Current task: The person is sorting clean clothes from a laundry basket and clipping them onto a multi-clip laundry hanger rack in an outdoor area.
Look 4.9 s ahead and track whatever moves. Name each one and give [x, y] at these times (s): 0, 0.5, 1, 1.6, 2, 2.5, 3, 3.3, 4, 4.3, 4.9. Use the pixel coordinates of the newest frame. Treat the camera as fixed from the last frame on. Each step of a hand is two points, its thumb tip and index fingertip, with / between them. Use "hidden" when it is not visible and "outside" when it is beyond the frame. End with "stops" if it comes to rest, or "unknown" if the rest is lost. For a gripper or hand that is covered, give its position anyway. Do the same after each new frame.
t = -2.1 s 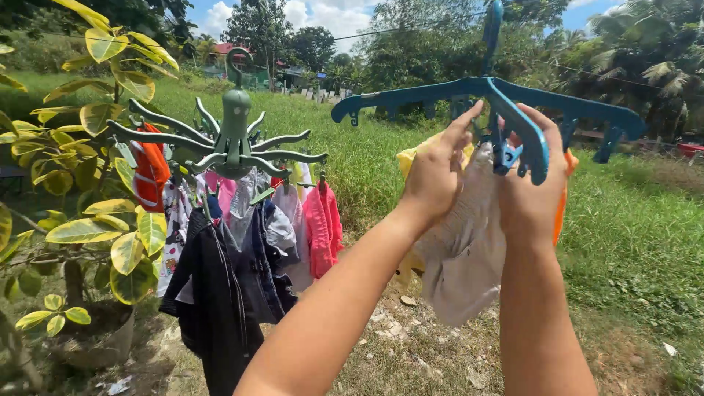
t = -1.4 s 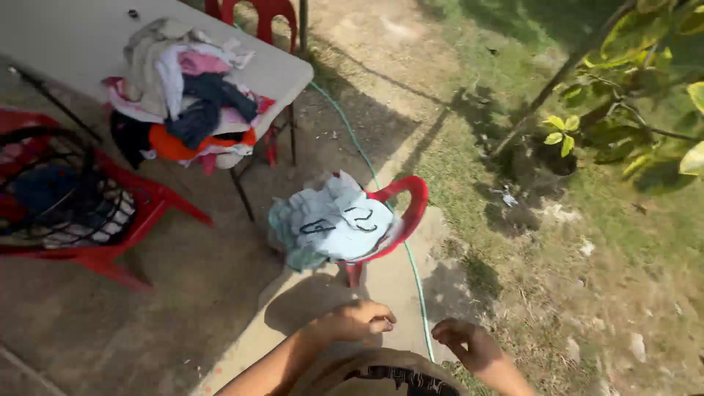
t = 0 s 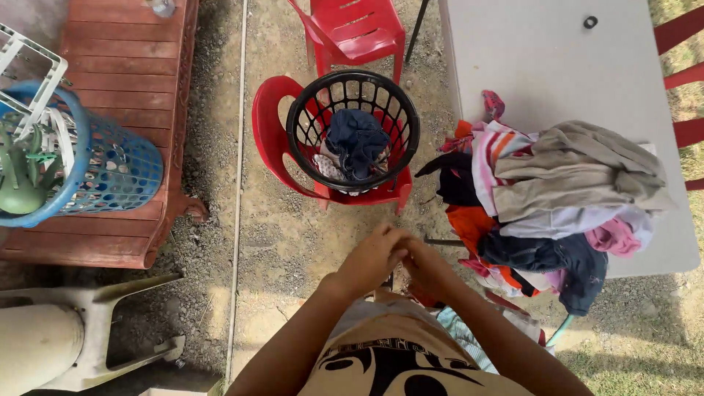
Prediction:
dark blue denim shorts: [356, 141] [354, 128] [367, 136] [359, 140] [370, 111] [388, 130] [434, 133] [479, 140] [505, 170] [497, 194] [496, 160]
left hand: [403, 254]/[408, 240] [344, 143]/[348, 130] [371, 152]/[377, 148] [333, 122]/[336, 120] [364, 111]/[372, 107] [369, 85]/[368, 79] [420, 67]/[445, 57] [487, 64]/[541, 51] [562, 77]/[554, 54] [560, 127]/[579, 121] [567, 118]/[562, 134]
right hand: [402, 257]/[397, 247] [374, 160]/[372, 161] [388, 152]/[390, 125] [384, 168]/[395, 142] [385, 148]/[395, 122] [438, 151]/[437, 139] [456, 168]/[480, 136] [498, 209]/[519, 195] [524, 278]/[535, 253] [513, 228]/[537, 193] [512, 189]/[555, 180]

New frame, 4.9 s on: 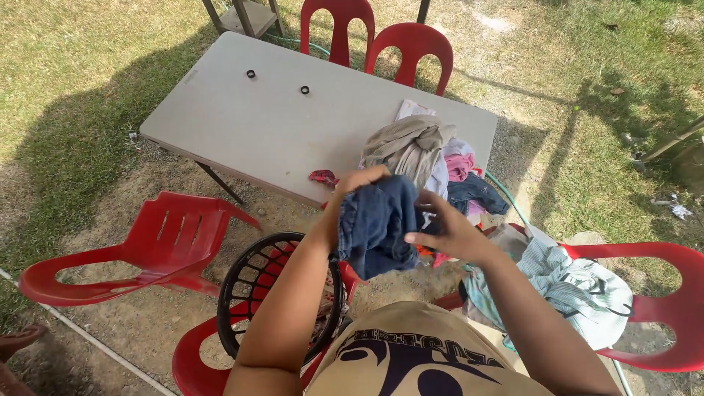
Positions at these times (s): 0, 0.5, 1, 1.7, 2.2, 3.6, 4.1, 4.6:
dark blue denim shorts: [380, 225] [397, 204] [389, 175] [462, 224] stops
cream garment with red cherry print: [304, 294] [304, 294] [304, 294] [307, 283] [286, 263] [415, 187] [426, 179] [455, 146]
white floral ruffled skirt: [314, 330] [314, 330] [314, 330] [314, 330] [322, 287] [453, 144] [521, 153] [575, 220]
left hand: [378, 178]/[388, 185] [284, 173]/[292, 159] [317, 207]/[323, 193] [320, 301]/[321, 286] [281, 278]/[284, 268] [462, 166]/[447, 137] [456, 183]/[451, 150] [440, 116]/[451, 93]
right hand: [411, 230]/[418, 193] [495, 190]/[491, 167] [397, 193]/[391, 158] [322, 296]/[311, 264] [321, 303]/[314, 263] [496, 155]/[514, 135] [586, 146]/[558, 140] [627, 174]/[585, 166]

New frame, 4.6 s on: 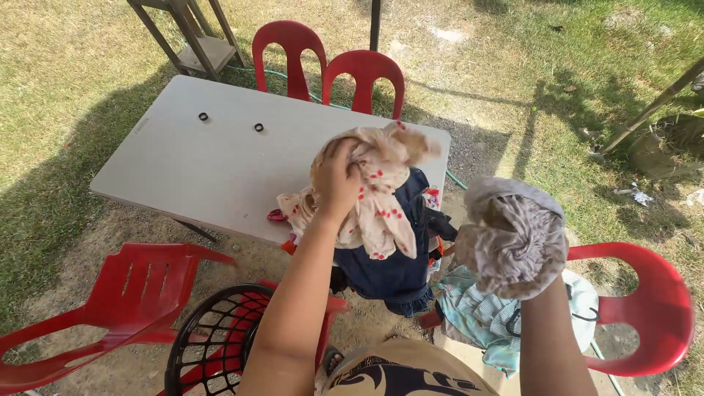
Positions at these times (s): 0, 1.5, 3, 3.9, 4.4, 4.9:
cream garment with red cherry print: [368, 192] [358, 166] hidden hidden hidden hidden
white floral ruffled skirt: [513, 236] [493, 363] outside outside outside outside
left hand: [349, 166]/[355, 144] [537, 294]/[520, 282] outside/[678, 389] outside outside outside
right hand: [532, 202]/[498, 195] [519, 367]/[523, 357] outside outside unknown

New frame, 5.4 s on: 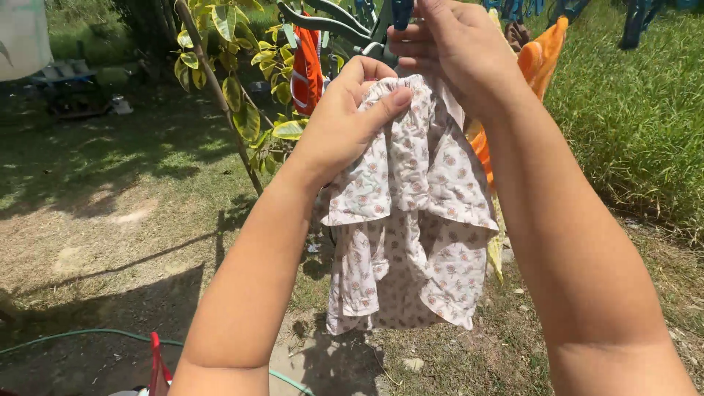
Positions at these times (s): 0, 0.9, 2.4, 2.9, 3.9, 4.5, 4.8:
white floral ruffled skirt: [407, 209] [392, 209] [439, 204] [577, 240] hidden hidden hidden
blue multi-clip hanger: [528, 11] [453, 13] [448, 50] hidden hidden hidden hidden
left hand: [405, 95]/[392, 84] [381, 110]/[377, 117] [441, 87]/[438, 85] [544, 351]/[520, 248] outside outside outside
right hand: outside/[409, 13] [411, 5]/[390, 29] [476, 84]/[447, 98] [545, 235]/[505, 221] outside outside outside

